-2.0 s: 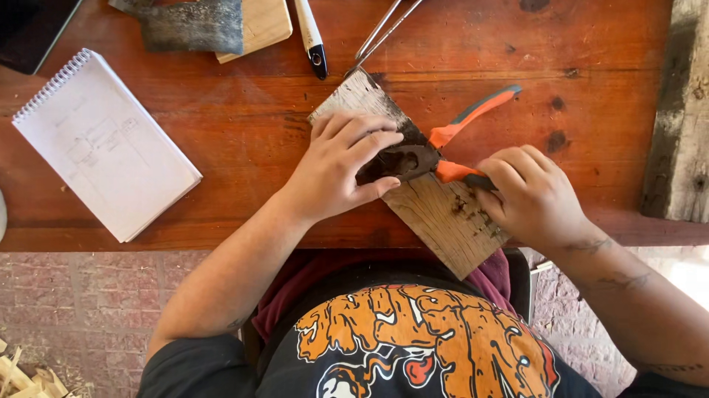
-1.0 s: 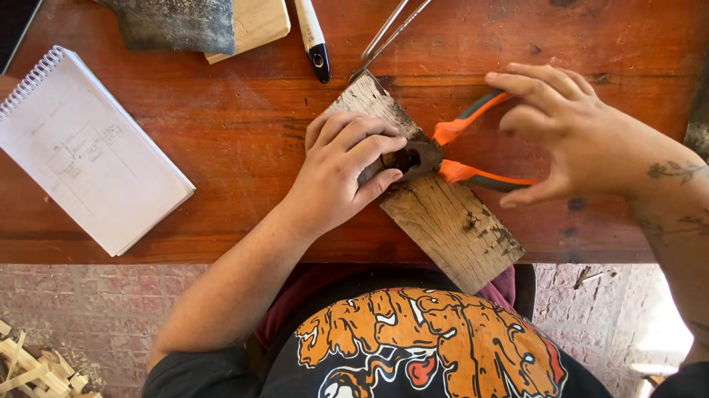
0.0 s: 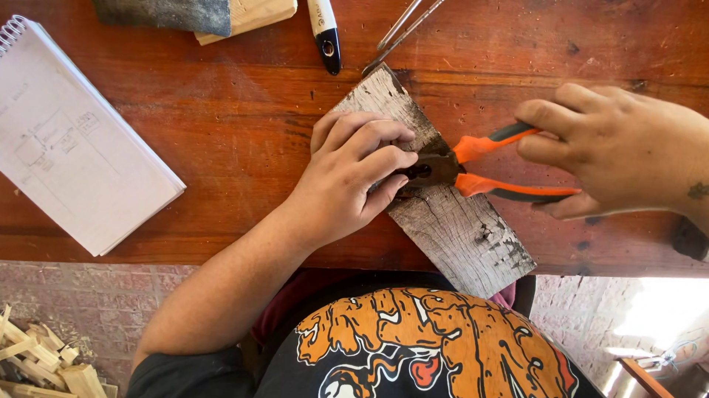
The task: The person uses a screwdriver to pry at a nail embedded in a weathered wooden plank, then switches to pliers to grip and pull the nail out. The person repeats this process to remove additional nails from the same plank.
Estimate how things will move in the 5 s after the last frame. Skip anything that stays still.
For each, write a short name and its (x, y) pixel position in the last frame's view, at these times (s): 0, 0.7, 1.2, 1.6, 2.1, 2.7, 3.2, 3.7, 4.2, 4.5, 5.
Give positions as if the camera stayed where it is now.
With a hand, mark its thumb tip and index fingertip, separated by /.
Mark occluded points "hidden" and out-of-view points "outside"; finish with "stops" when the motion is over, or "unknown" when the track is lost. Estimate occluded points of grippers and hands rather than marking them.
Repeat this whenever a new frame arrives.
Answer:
orange and gray pliers: (470, 167) (474, 167) (473, 157) (476, 150) (527, 159) (525, 160) (513, 157) (488, 153) (568, 149) (571, 177) (552, 181)
weathered wooden plank: (429, 192) (429, 189) (438, 194) (444, 204) (444, 204) (444, 204) (444, 204) (441, 202) (440, 194) (438, 204) (436, 196)
left hand: (406, 172)/(409, 165) (409, 162)/(412, 164) (413, 167)/(412, 173) (494, 220)/(488, 173) (511, 195)/(525, 130) (528, 205)/(522, 135) (530, 211)/(545, 124) (421, 193)/(431, 161) (426, 182)/(436, 173) (430, 186)/(422, 196) (433, 171)/(424, 173)
right hand: (558, 218)/(538, 151) (517, 201)/(518, 118) (533, 159)/(560, 145) (557, 160)/(561, 144) (549, 168)/(562, 146) (518, 168)/(559, 139) (496, 179)/(547, 139) (551, 192)/(517, 145) (589, 213)/(573, 188) (576, 229)/(569, 213) (551, 237)/(546, 225)

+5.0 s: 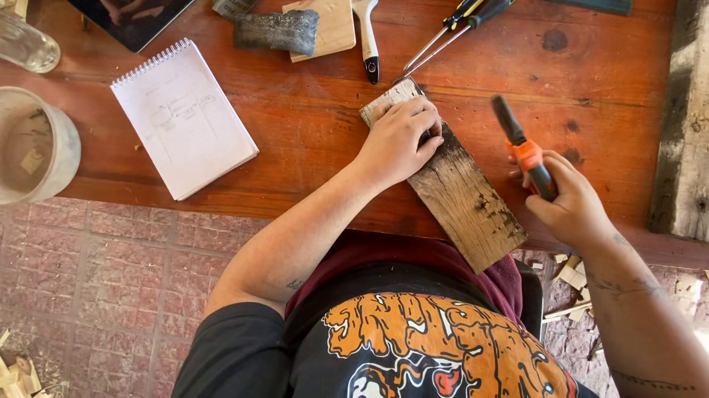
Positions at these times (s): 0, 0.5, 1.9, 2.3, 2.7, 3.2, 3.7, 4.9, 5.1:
orange and gray pliers: (526, 154) (494, 169) (494, 177) (498, 179) (496, 179) (502, 182) stops
left hand: (440, 140)/(433, 140) (439, 143)/(434, 143) (234, 211)/(242, 211) (153, 262)/(171, 259) (300, 213)/(313, 218) (411, 186)/(414, 153) (420, 187)/(427, 149) (437, 155)/(431, 143) (436, 146)/(434, 143)
right hand: (533, 200)/(527, 189) (517, 204)/(509, 188) (516, 208)/(510, 192) (519, 209)/(508, 189) (519, 206)/(512, 197) stops

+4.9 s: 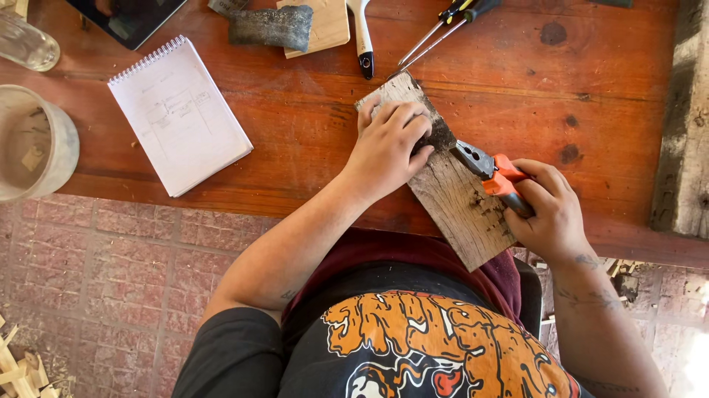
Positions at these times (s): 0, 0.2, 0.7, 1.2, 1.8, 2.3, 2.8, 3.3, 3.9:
orange and gray pliers: (498, 178) (500, 177) (499, 177) (500, 178) (515, 175) (527, 127) (516, 118) (521, 112) (530, 115)
weathered wooden plank: (439, 170) (439, 170) (439, 170) (438, 171) (429, 180) (425, 194) (427, 195) (427, 193) (428, 187)
left hand: (430, 149)/(424, 136) (430, 139)/(427, 136) (429, 137)/(426, 134) (431, 138)/(428, 126) (414, 146)/(407, 143) (393, 199)/(385, 163) (379, 215)/(395, 154) (381, 219)/(393, 162) (382, 210)/(384, 157)
right hand: (517, 206)/(510, 187) (517, 205)/(510, 188) (517, 206)/(510, 187) (518, 207)/(511, 188) (523, 193)/(526, 188) (523, 161)/(548, 152) (516, 154)/(542, 148) (508, 155)/(536, 146) (460, 267)/(464, 213)

